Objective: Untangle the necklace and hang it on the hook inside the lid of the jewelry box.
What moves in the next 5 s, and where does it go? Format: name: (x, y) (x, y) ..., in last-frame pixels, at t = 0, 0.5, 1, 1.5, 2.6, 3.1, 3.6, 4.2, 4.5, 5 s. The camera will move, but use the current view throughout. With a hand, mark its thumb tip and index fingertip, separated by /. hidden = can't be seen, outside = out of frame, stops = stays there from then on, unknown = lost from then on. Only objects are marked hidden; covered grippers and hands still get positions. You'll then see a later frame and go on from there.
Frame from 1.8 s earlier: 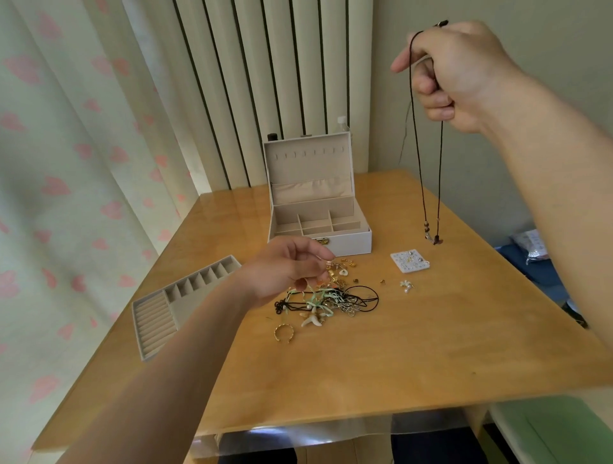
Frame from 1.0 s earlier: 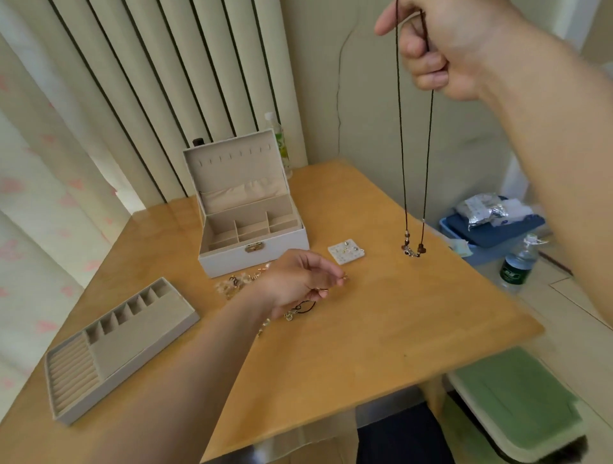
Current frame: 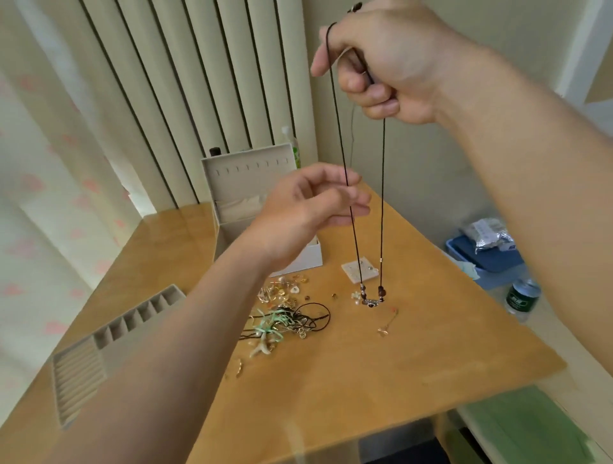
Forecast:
black cord necklace with beads: (372, 301) (270, 287) (267, 287) (250, 256) (241, 264) (261, 248) (275, 239) (263, 224) (265, 225) (253, 223)
left hand: (350, 197)/(357, 185) (294, 225)/(289, 210) (263, 223)/(269, 233) (250, 179)/(262, 181) (220, 120)/(243, 130) (209, 168)/(215, 180) (267, 217)/(257, 217) (249, 189)/(255, 187) (251, 186)/(255, 182) (247, 177)/(250, 174)
right hand: (332, 52)/(318, 70) (244, 68)/(230, 77) (258, 110)/(250, 106) (256, 201)/(254, 204) (233, 213)/(221, 229) (247, 183)/(231, 190) (262, 175)/(248, 180) (258, 180)/(256, 179) (263, 182)/(253, 174) (257, 181)/(252, 161)

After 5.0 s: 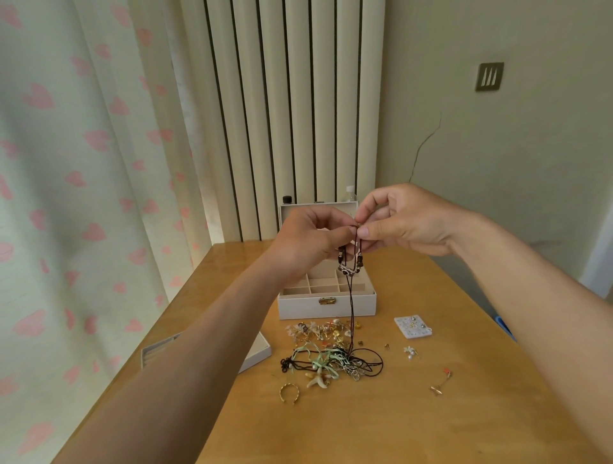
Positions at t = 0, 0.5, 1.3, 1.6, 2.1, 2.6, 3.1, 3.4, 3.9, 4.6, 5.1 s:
black cord necklace with beads: (350, 270) (350, 266) (331, 243) (328, 287) (331, 293) (327, 263) (345, 238) (351, 237) stops
left hand: (351, 234)/(352, 232) (347, 231)/(347, 232) (324, 218)/(324, 220) (320, 273)/(319, 278) (322, 286)/(321, 290) (321, 245)/(321, 248) (340, 218)/(342, 221) (346, 212)/(346, 218) (344, 219)/(341, 216) (340, 252)/(339, 256) (335, 262)/(343, 258)
right hand: (360, 239)/(358, 223) (360, 233)/(352, 222) (334, 221)/(332, 217) (331, 274)/(332, 277) (333, 286)/(332, 288) (332, 247)/(330, 250) (354, 221)/(352, 223) (357, 216)/(357, 219) (357, 217)/(356, 220) (362, 252)/(357, 254) (347, 263)/(349, 258)

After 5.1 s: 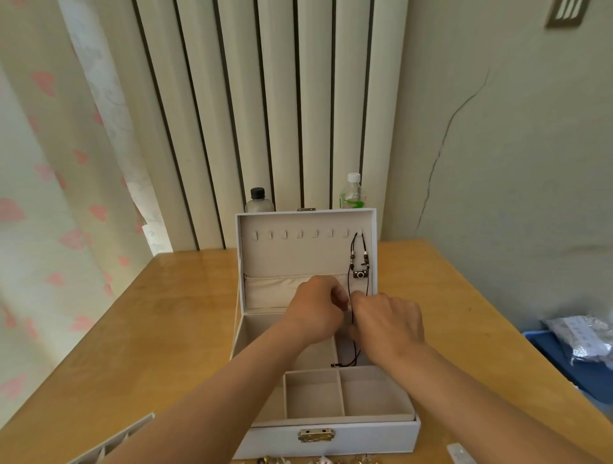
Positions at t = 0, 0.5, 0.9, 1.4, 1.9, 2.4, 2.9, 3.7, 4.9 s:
black cord necklace with beads: (359, 274) (355, 268) (352, 269) (351, 266) (361, 266) (360, 269) (360, 265) (360, 264) (353, 258)
left hand: (331, 311)/(346, 305) (328, 318)/(332, 309) (323, 297)/(321, 293) (325, 243)/(319, 248) (330, 261)/(331, 262) (318, 264)/(325, 255) (318, 265)/(323, 264) (333, 289)/(346, 286) (342, 283)/(355, 286)
right hand: (352, 314)/(355, 302) (345, 300)/(347, 297) (329, 287)/(336, 289) (338, 293)/(331, 260) (345, 287)/(341, 282) (349, 288)/(341, 286) (349, 290)/(342, 288) (350, 288)/(346, 279) (359, 286)/(357, 271)

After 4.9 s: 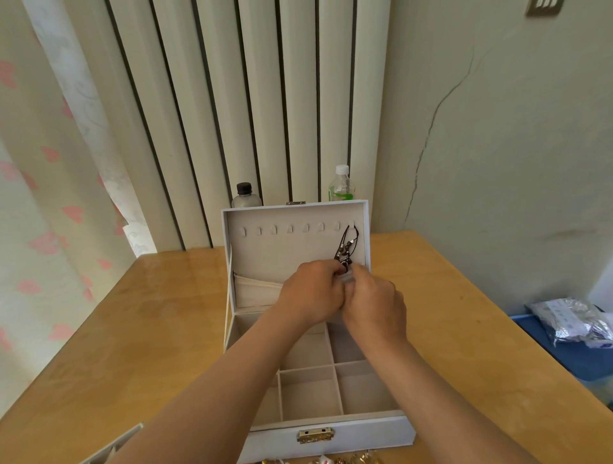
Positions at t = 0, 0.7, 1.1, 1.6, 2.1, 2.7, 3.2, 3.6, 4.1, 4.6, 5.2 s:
left hand: (336, 277)/(348, 280) (343, 280)/(345, 291) (340, 269)/(339, 281) (344, 266)/(347, 260) (332, 263)/(337, 251) (336, 264)/(338, 251) (333, 254)/(329, 253) (335, 259)/(331, 258) (336, 266)/(343, 262) (323, 266)/(333, 262) (324, 263)/(329, 262)
right hand: (353, 279)/(350, 264) (353, 285)/(346, 263) (358, 288)/(353, 283) (358, 286)/(350, 276) (359, 286)/(349, 273) (360, 287)/(351, 276) (352, 288)/(348, 261) (342, 293)/(346, 264) (350, 278)/(345, 265) (344, 289)/(330, 262) (341, 292)/(337, 273)

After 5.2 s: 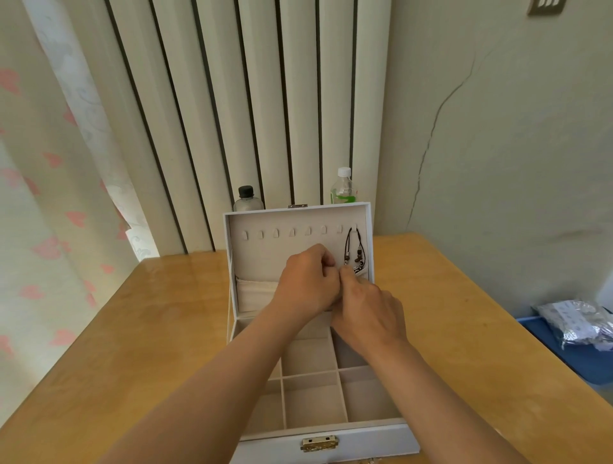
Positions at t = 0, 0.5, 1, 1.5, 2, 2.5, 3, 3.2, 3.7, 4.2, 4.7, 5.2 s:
black cord necklace with beads: (355, 260) (352, 256) (352, 256) (352, 256) (352, 256) (352, 256) (355, 254) (357, 251) (353, 246) stops
left hand: (326, 266)/(331, 265) (275, 297)/(279, 289) (288, 302)/(286, 301) (292, 304)/(291, 291) (292, 309)/(292, 290) (301, 294)/(302, 283) (342, 243)/(340, 244) (340, 242)/(337, 244) (338, 244)/(332, 249) (343, 247)/(333, 248) (340, 247)/(331, 243) (336, 251)/(330, 246)
right hand: (344, 296)/(340, 276) (342, 299)/(331, 266) (348, 305)/(339, 290) (351, 306)/(346, 276) (350, 305)/(346, 277) (363, 297)/(363, 278) (373, 281)/(364, 268) (378, 275)/(371, 270) (370, 252)/(364, 256) (365, 252)/(363, 260) (372, 275)/(365, 260) (380, 285)/(368, 267)

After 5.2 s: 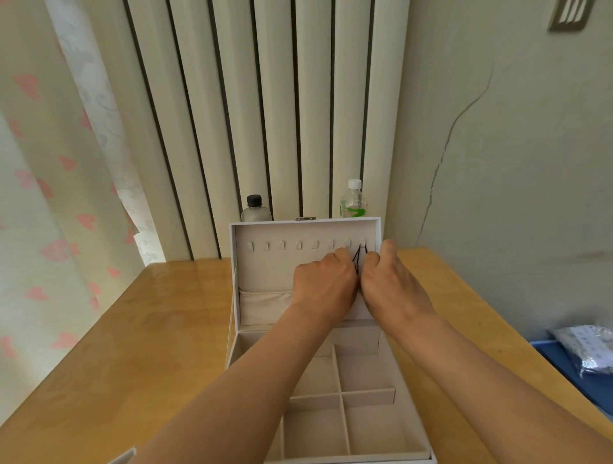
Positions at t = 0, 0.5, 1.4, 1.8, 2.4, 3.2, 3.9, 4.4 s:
left hand: (344, 266)/(338, 260) (347, 260)/(337, 257) (332, 275)/(327, 267) (335, 268)/(329, 264) (337, 288)/(333, 290) (354, 287)/(348, 287) stops
right hand: (389, 303)/(377, 284) (376, 281)/(375, 276) (389, 290)/(376, 276) (385, 296)/(377, 283) (378, 286)/(372, 282) (380, 306)/(382, 290) (363, 297)/(368, 299) (362, 310)/(345, 297)

